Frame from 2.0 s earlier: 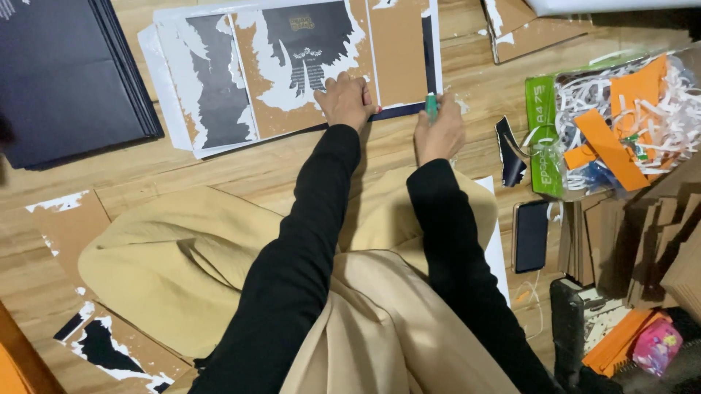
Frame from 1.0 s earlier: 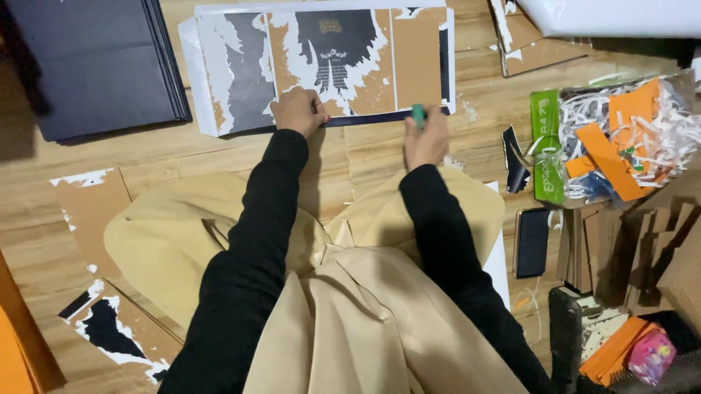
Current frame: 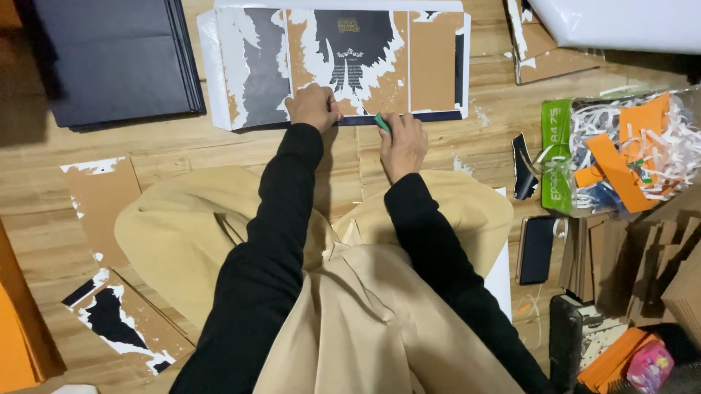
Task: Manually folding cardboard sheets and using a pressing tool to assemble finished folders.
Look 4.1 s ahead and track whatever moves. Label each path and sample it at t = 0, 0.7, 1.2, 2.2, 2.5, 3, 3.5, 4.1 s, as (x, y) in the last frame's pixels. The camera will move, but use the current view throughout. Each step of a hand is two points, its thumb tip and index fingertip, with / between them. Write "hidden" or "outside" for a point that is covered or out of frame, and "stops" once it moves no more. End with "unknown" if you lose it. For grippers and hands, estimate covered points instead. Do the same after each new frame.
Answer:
navy folder cover lined with brown cardboard panels: (337, 63) (338, 65) (339, 65) (344, 64) (341, 67) (351, 58) (340, 63) (344, 56)
small green pressing tool: (383, 124) (389, 124) (356, 130) (452, 121) (405, 124) (281, 119) (224, 123) (355, 115)
left hand: (333, 111)/(333, 113) (332, 111)/(334, 114) (333, 110)/(332, 113) (327, 122)/(327, 120) (310, 123)/(308, 117) (323, 95)/(328, 94) (312, 102)/(316, 98) (314, 94)/(313, 94)
right hand: (380, 132)/(384, 120) (387, 131)/(388, 121) (350, 138)/(359, 125) (443, 125)/(458, 117) (397, 130)/(407, 119) (281, 134)/(281, 127) (230, 129)/(229, 119) (357, 123)/(361, 116)

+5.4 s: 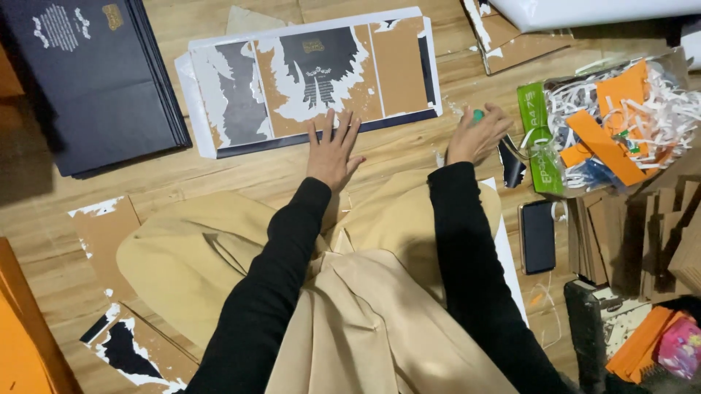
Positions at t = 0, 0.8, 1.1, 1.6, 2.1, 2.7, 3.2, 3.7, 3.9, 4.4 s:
navy folder cover lined with brown cardboard panels: (311, 81) (308, 84) (315, 87) (317, 97) (335, 63) (313, 101) (334, 97) (346, 136) (357, 142) (350, 126)
left hand: (364, 157)/(359, 120) (367, 147)/(354, 111) (359, 144)/(359, 114) (351, 141)/(330, 141) (303, 110)/(284, 79) (254, 70)/(269, 47) (274, 67)/(294, 42) (271, 145)/(284, 140) (282, 167)/(288, 154) (263, 136)/(270, 132)
right hand: (467, 109)/(486, 107) (410, 91)/(423, 98) (424, 108)/(431, 113) (420, 143)/(418, 150) (417, 146)/(440, 147) (377, 143)/(387, 128) (391, 54)/outside (421, 124)/(410, 124) (424, 136)/(410, 129) (423, 102)/(429, 112)

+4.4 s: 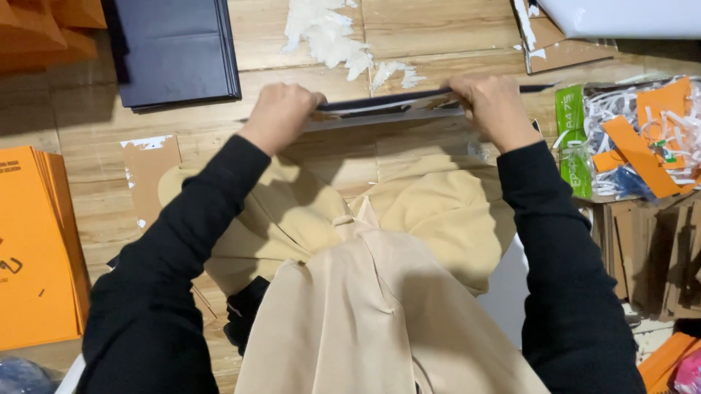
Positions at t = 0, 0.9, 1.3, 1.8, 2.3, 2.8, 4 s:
navy folder cover lined with brown cardboard panels: (386, 107) (374, 111) (371, 110) (365, 122) (367, 125) (366, 124) (362, 88)
left hand: (305, 106)/(312, 104) (309, 136)/(318, 120) (333, 131)/(322, 105) (355, 121)/(345, 84) (314, 113)/(288, 79) (305, 108)/(278, 75) (290, 126)/(297, 121)
right hand: (458, 92)/(462, 102) (417, 139)/(409, 132) (418, 157)/(404, 130) (354, 122)/(369, 84) (416, 98)/(442, 71) (434, 92)/(456, 66) (438, 135)/(436, 121)

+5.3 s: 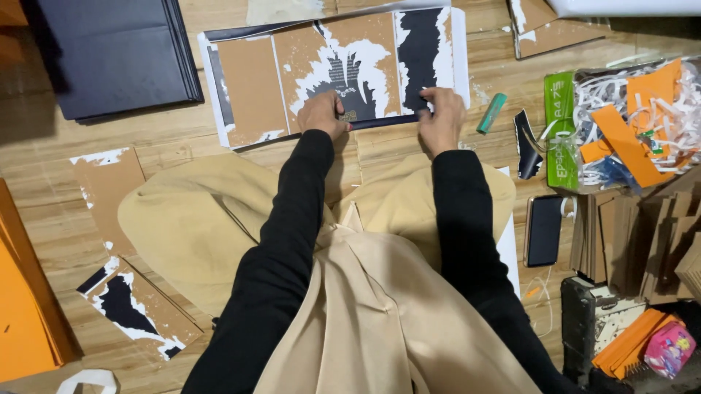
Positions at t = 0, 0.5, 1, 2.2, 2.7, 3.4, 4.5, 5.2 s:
navy folder cover lined with brown cardboard panels: (335, 74) (333, 72) (330, 75) (327, 78) (325, 80) (335, 77) (322, 81) (318, 84)
small green pressing tool: (492, 113) (468, 105) (427, 107) (449, 108) (451, 113) (501, 106) (487, 101) (503, 111)
left hand: (349, 127)/(340, 115) (347, 125)/(340, 115) (359, 123)/(358, 112) (385, 118)/(381, 113) (382, 119)/(380, 115) (392, 117)/(390, 110) (396, 126)/(389, 121) (387, 124)/(388, 118)
right hand: (420, 114)/(421, 96) (463, 117)/(473, 111) (421, 120)/(433, 114) (443, 120)/(455, 109) (446, 124)/(457, 114) (487, 113)/(505, 106) (436, 123)/(445, 116) (448, 112)/(448, 107)

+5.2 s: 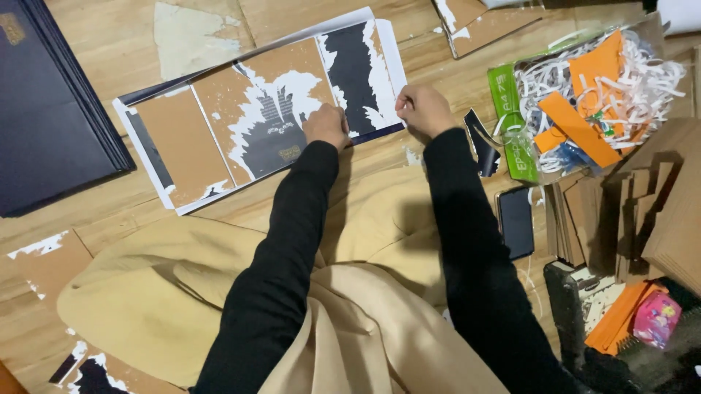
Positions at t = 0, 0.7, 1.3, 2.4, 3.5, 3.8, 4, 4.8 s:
navy folder cover lined with brown cardboard panels: (265, 113) (274, 105) (275, 108) (272, 104) (271, 96) (269, 97) (274, 101) (275, 105)
small green pressing tool: (455, 106) (472, 110) (389, 129) (380, 127) (344, 126) (357, 120) (310, 145) (350, 137)
left hand: (345, 138)/(343, 134) (350, 132)/(337, 119) (307, 157)/(292, 145) (286, 141)/(289, 143) (295, 142)/(291, 139) (239, 174)/(233, 170) (244, 172)/(235, 170) (254, 174)/(242, 174)
right hand: (402, 116)/(401, 111) (474, 123)/(483, 113) (389, 143)/(392, 116) (383, 139)/(384, 118) (354, 141)/(344, 117) (361, 136)/(357, 111) (311, 163)/(311, 140) (353, 149)/(351, 126)

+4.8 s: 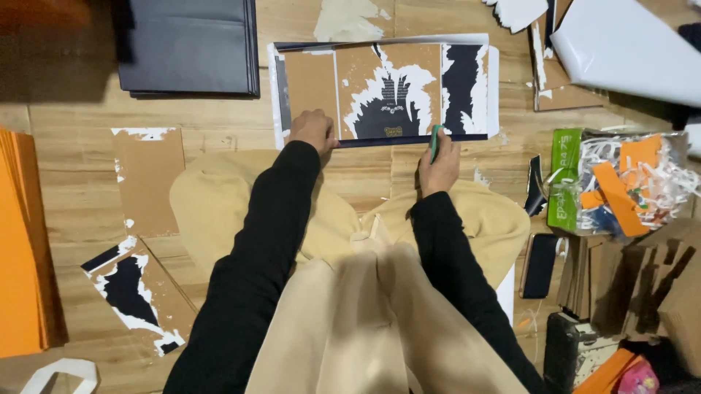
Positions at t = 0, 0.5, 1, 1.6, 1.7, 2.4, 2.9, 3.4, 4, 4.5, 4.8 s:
small green pressing tool: (435, 140) (397, 142) (347, 139) (282, 135) (294, 137) (406, 164) (346, 162) (334, 141) (327, 142) (319, 149) (312, 157)
left hand: (337, 143)/(326, 139) (324, 137)/(325, 123) (329, 126)/(334, 123) (344, 128)/(341, 116) (350, 128)/(344, 116) (317, 148)/(314, 145) (313, 152)/(314, 137) (309, 149)/(315, 138) (305, 148)/(313, 137) (318, 103)/(319, 115) (314, 83)/(322, 103)
right hand: (428, 153)/(438, 132) (398, 165)/(395, 140) (341, 149)/(331, 144) (297, 158)/(281, 133) (313, 162)/(302, 138) (402, 178)/(415, 153) (352, 168)/(345, 157) (343, 152)/(342, 144) (339, 155)/(332, 141) (334, 158)/(326, 147) (324, 164)/(315, 155)

